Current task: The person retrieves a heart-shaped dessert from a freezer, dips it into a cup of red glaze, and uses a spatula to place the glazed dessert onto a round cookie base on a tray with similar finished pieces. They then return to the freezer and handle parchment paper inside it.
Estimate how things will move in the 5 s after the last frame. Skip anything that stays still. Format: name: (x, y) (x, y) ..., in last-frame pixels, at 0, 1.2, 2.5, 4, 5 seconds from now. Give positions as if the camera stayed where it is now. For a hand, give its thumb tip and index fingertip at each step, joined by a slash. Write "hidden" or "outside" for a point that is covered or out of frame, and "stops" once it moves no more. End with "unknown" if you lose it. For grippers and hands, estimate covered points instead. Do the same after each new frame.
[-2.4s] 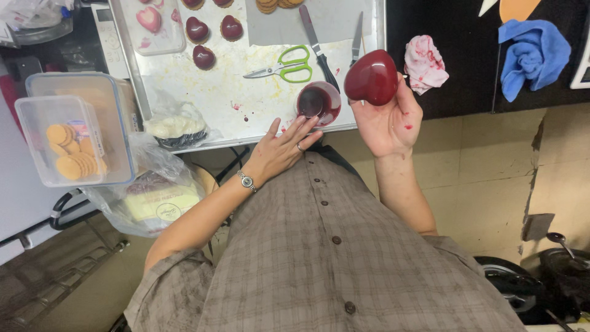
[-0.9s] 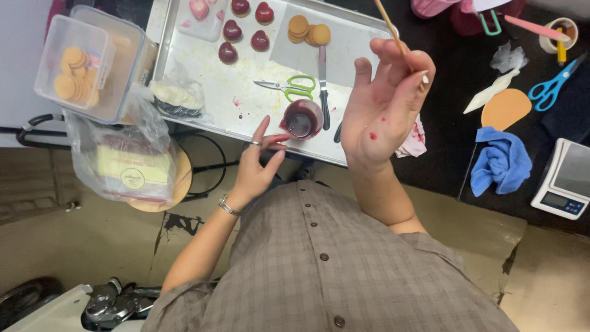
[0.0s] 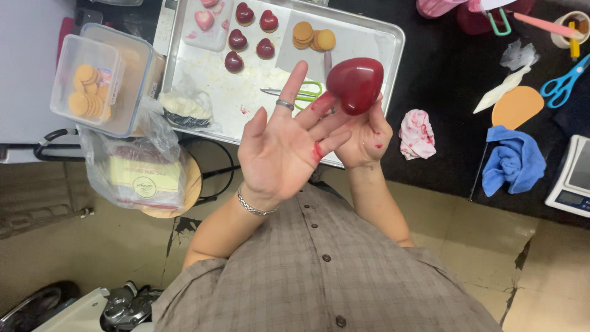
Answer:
red glazed heart dessert: (356, 85) (332, 109) (272, 106) (327, 143) (353, 141)
black-handled offset spatula: (328, 61) (328, 61) (355, 105) (407, 126) (419, 133)
left hand: (257, 108)/(303, 68) (252, 110)/(290, 71) (200, 109)/(237, 76) (281, 107)/(317, 95) (291, 114)/(312, 101)
right hand: (380, 100)/(367, 84) (352, 124)/(339, 114) (366, 130)/(376, 127) (461, 144)/(453, 142) (484, 153)/(474, 149)

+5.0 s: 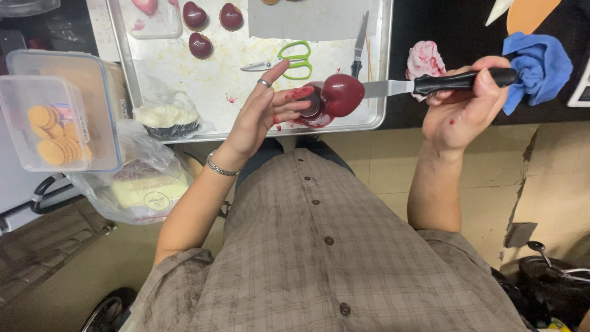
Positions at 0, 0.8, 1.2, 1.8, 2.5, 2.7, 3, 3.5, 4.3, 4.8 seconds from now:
red glazed heart dessert: (342, 95) (377, 83) (377, 73) (370, 76) (337, 74) (307, 78) (306, 78) (326, 79) (440, 50) (478, 103)
black-handled offset spatula: (424, 86) (448, 82) (449, 72) (442, 72) (399, 66) (363, 73) (358, 78) (379, 82) (503, 85) (524, 145)
cup of red glaze: (313, 106) (313, 106) (319, 100) (283, 85) (290, 77) stops
left hand: (269, 88)/(286, 63) (321, 136)/(322, 94) (319, 117)/(330, 64) (265, 110)/(286, 80) (274, 140)/(298, 111) (275, 150)/(289, 116) (268, 144)/(260, 105) (248, 127)/(219, 88) (346, 131)/(350, 96) (402, 79)/(423, 61)
right hand: (489, 73)/(477, 70) (513, 75)/(500, 73) (515, 61)/(503, 58) (505, 59)/(495, 53) (453, 49)/(445, 44) (411, 58)/(406, 54) (400, 70)/(396, 66) (421, 77)/(418, 74) (551, 108)/(548, 95) (554, 174)/(547, 163)

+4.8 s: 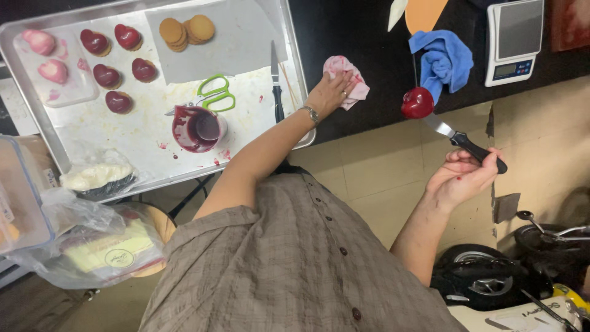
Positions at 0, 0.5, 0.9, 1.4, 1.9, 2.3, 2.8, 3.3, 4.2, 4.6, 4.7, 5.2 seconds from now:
red glazed heart dessert: (418, 102) (401, 71) (382, 56) (369, 59) (357, 67) (353, 72) (335, 76) (280, 100) (279, 98) (282, 98) stops
black-handled offset spatula: (458, 138) (447, 102) (432, 85) (424, 83) (412, 89) (407, 94) (414, 78) (376, 70) (376, 64) (382, 64) (383, 65) (386, 68)
red-stained white cloth: (347, 80) (338, 78) (335, 82) (313, 75) stops
round golden cookie: (202, 28) (202, 28) (202, 28) (202, 28) (202, 28) (214, 29) (208, 40) (190, 82) (198, 83) (202, 86) (204, 88) (207, 95)
left hand: (346, 93)/(361, 72) (328, 82)/(325, 85) (327, 87)/(324, 88) (291, 64)/(303, 53) (215, 49)/(213, 19) (221, 41)/(221, 21) (265, 106)/(263, 60) (272, 128)/(264, 77) (277, 127)/(268, 77) (283, 126)/(273, 74) (283, 127)/(273, 75) (285, 131)/(274, 79)
right hand: (498, 157)/(491, 147) (488, 116)/(480, 107) (479, 97)/(470, 91) (475, 92)/(466, 87) (460, 97)/(453, 92) (456, 102)/(450, 96) (476, 74)/(464, 68) (442, 42)/(436, 41) (444, 30)/(443, 27) (453, 31)/(448, 33) (456, 31)/(450, 37) (462, 38)/(455, 41)

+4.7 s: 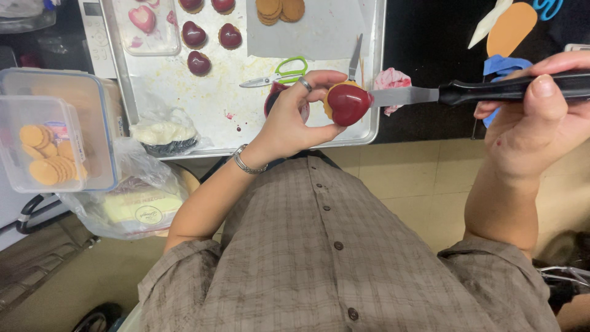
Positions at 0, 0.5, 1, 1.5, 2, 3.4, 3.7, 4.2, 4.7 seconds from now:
black-handled offset spatula: (456, 93) (457, 96) (457, 98) (458, 99) (460, 99) (461, 98) (463, 98) (467, 102) (471, 104)
round golden cookie: (340, 99) (342, 106) (341, 112) (341, 115) (341, 120) (345, 122) stops
right hand: (547, 81)/(534, 82) (549, 88)/(536, 87) (549, 93)/(534, 89) (548, 95)/(536, 88) (557, 94)/(541, 87) (559, 97)/(542, 87) (558, 97)/(541, 90) (566, 103)/(548, 97) (571, 109)/(544, 108)

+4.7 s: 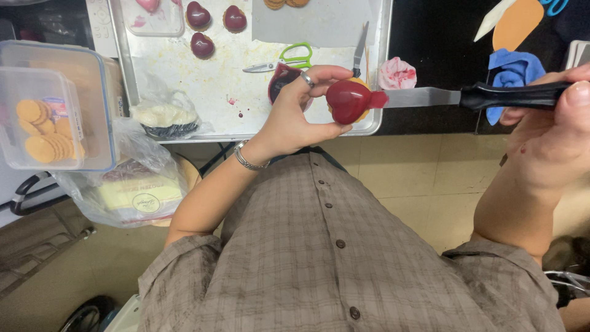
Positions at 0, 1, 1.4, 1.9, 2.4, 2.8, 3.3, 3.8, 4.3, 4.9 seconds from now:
red glazed heart dessert: (348, 101) (346, 97) (343, 95) (342, 93) (345, 101) (350, 118) (333, 123) (290, 119) (228, 116) (252, 116)
black-handled offset spatula: (474, 97) (486, 101) (490, 107) (491, 112) (509, 102) (511, 91) (473, 45) (375, 54) (348, 63) (341, 48)
round golden cookie: (351, 100) (349, 96) (347, 94) (345, 94) (347, 101) (351, 115) (333, 120) (292, 116) (235, 115) (260, 115)
left hand: (344, 131)/(349, 76) (344, 128)/(347, 72) (344, 126)/(344, 70) (343, 124)/(342, 69) (339, 133)/(344, 76) (343, 145)/(352, 96) (325, 146)/(332, 101) (296, 143)/(285, 99) (246, 136)/(219, 98) (265, 140)/(247, 96)
right hand: (575, 101)/(548, 100) (587, 109)/(549, 117) (589, 116)/(548, 127) (584, 122)/(547, 128) (571, 131)/(562, 126) (582, 120)/(566, 117) (549, 67)/(523, 58) (379, 83)/(382, 75) (354, 90)/(353, 82) (356, 75)/(350, 75)

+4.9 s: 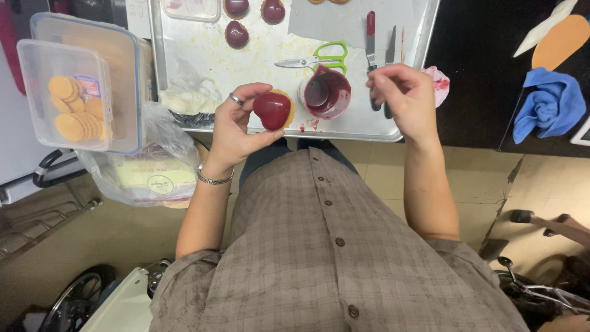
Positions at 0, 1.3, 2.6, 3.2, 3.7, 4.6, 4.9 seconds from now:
red glazed heart dessert: (272, 110) (295, 64) (268, 32) stops
black-handled offset spatula: (372, 63) (372, 63) (372, 63) (378, 65) (354, 114) (372, 48) (364, 43)
cup of red glaze: (325, 93) (325, 93) (325, 93) (325, 93) (327, 86) (313, 70) (313, 70)
round golden cookie: (279, 109) (289, 60) (271, 40) (271, 40) (271, 40) hidden hidden
left hand: (282, 134)/(270, 89) (289, 94)/(286, 79) (266, 46)/(268, 52) (299, 113)/(281, 73) (323, 108)/(291, 61) (280, 124)/(230, 102) (260, 158)/(212, 157)
right hand: (378, 78)/(373, 77) (319, 62)/(309, 63) (443, 98)/(441, 87) (372, 76)/(378, 68) (361, 125)/(360, 125) (361, 80)/(374, 44) (350, 84)/(362, 64)

